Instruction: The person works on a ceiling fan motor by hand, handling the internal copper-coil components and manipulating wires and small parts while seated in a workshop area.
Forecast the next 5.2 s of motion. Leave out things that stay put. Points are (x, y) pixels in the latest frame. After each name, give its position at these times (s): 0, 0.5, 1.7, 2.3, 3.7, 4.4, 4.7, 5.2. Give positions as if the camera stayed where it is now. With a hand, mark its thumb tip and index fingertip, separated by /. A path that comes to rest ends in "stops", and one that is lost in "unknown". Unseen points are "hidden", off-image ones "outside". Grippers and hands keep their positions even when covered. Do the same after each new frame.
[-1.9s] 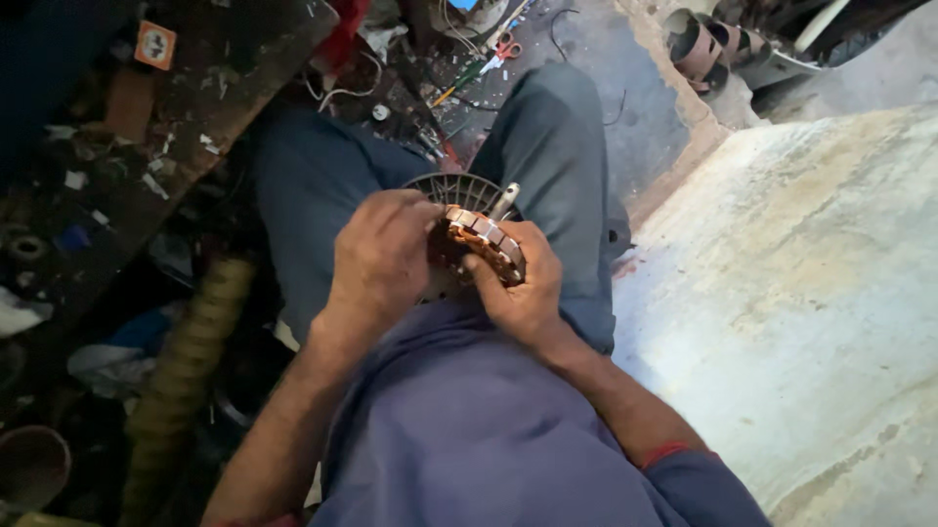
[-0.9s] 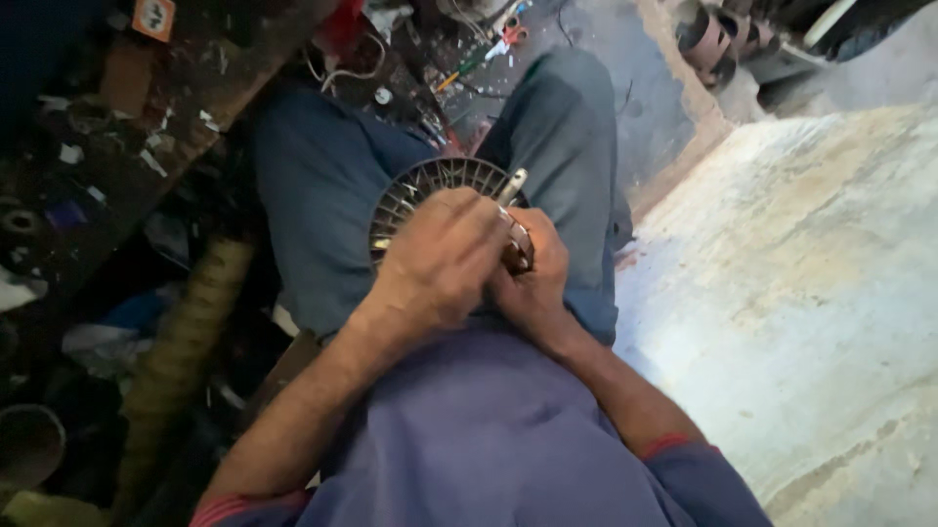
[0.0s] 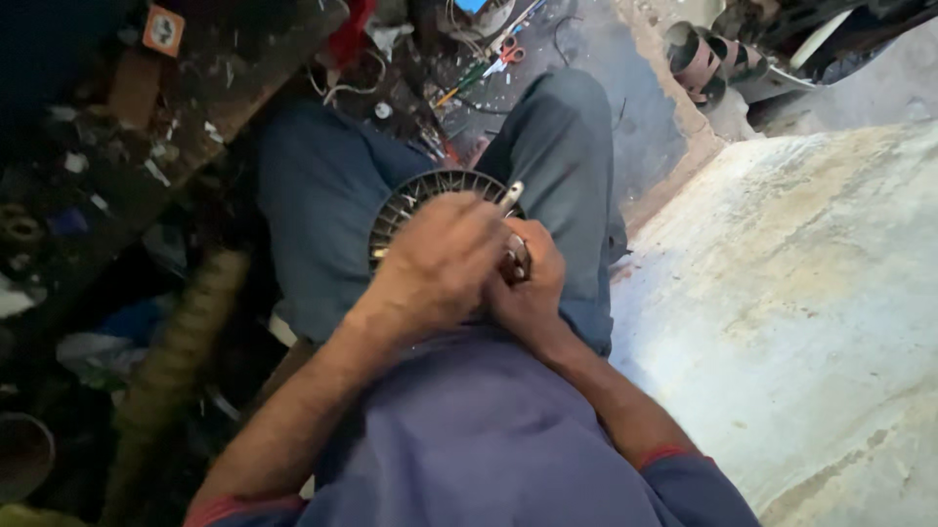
copper-wound fan stator with shaft: (506, 252) (479, 237) (495, 234) (488, 235) (495, 265) (489, 263) (501, 263) (479, 256)
left hand: (480, 257)/(498, 230) (430, 210)/(438, 197) (465, 233)/(477, 210) (447, 229)/(459, 201) (462, 244)/(476, 226) (464, 250)/(477, 230) (482, 268)/(492, 241) (374, 251)/(379, 239)

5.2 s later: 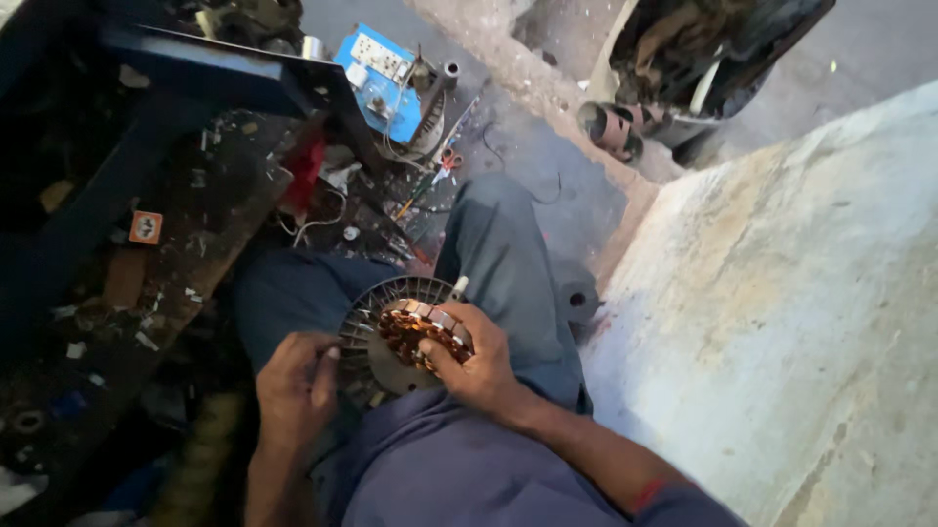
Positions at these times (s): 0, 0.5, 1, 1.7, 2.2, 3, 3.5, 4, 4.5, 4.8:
copper-wound fan stator with shaft: (425, 332) (417, 324) (413, 317) (408, 313) (406, 324) (417, 317) (421, 324) stops
left hand: (331, 349)/(333, 338) (323, 354)/(325, 343) (370, 311)/(372, 295) (373, 318)/(367, 293) (344, 316)/(345, 300) (385, 336)/(372, 301) (387, 337)/(387, 310) (406, 340)/(410, 315) (402, 345)/(398, 317) (398, 336)/(396, 311)
right hand: (426, 340)/(435, 310) (424, 334)/(419, 298) (404, 328)/(420, 285) (406, 324)/(434, 278) (407, 328)/(432, 308) (410, 333)/(431, 310) (407, 334)/(429, 312) (409, 332)/(425, 310) (407, 330)/(426, 307) (416, 326)/(430, 306)

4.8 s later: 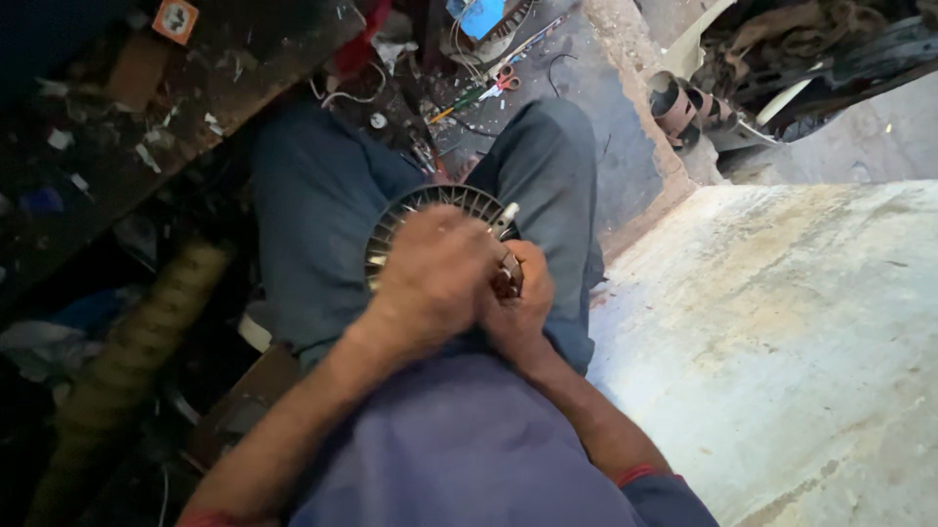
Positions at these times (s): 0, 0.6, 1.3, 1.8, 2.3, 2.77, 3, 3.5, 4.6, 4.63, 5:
copper-wound fan stator with shaft: (503, 269) (490, 264) (476, 258) (479, 259) (482, 258) (478, 259) (503, 268) hidden (487, 252) stops
left hand: (481, 277)/(492, 252) (501, 292)/(504, 271) (434, 231)/(445, 216) (431, 224)/(442, 213) (442, 225)/(454, 214) (434, 223)/(448, 211) (468, 254)/(478, 247) (499, 287)/(508, 267) (452, 238)/(461, 221) (464, 245)/(470, 229) (464, 261)/(471, 237)
right hand: (475, 269)/(498, 254) (474, 276)/(505, 251) (474, 267)/(502, 254) (474, 266)/(505, 252) (473, 264)/(503, 252) (472, 266)/(502, 253) (479, 265)/(503, 251) (474, 264)/(496, 248) (478, 261)/(496, 234) (480, 260)/(498, 234) (467, 267)/(486, 245)

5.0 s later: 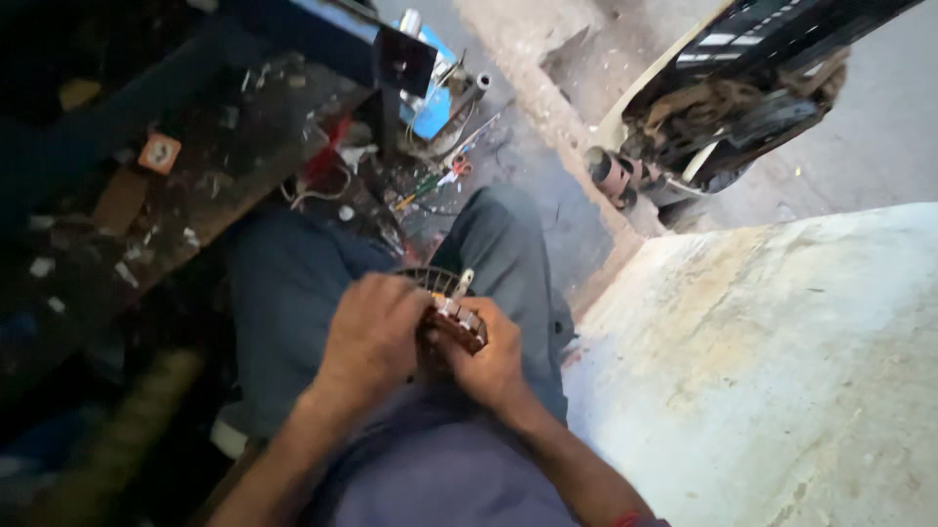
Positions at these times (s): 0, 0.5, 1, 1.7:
copper-wound fan stator with shaft: (454, 322) (443, 325) (441, 317) (454, 356)
left hand: (433, 326)/(437, 304) (358, 293)/(366, 284) (380, 294)/(388, 288) (408, 330)/(414, 316)
right hand: (439, 332)/(454, 309) (442, 330)/(466, 305) (444, 323)/(463, 314) (603, 388)/(664, 331)

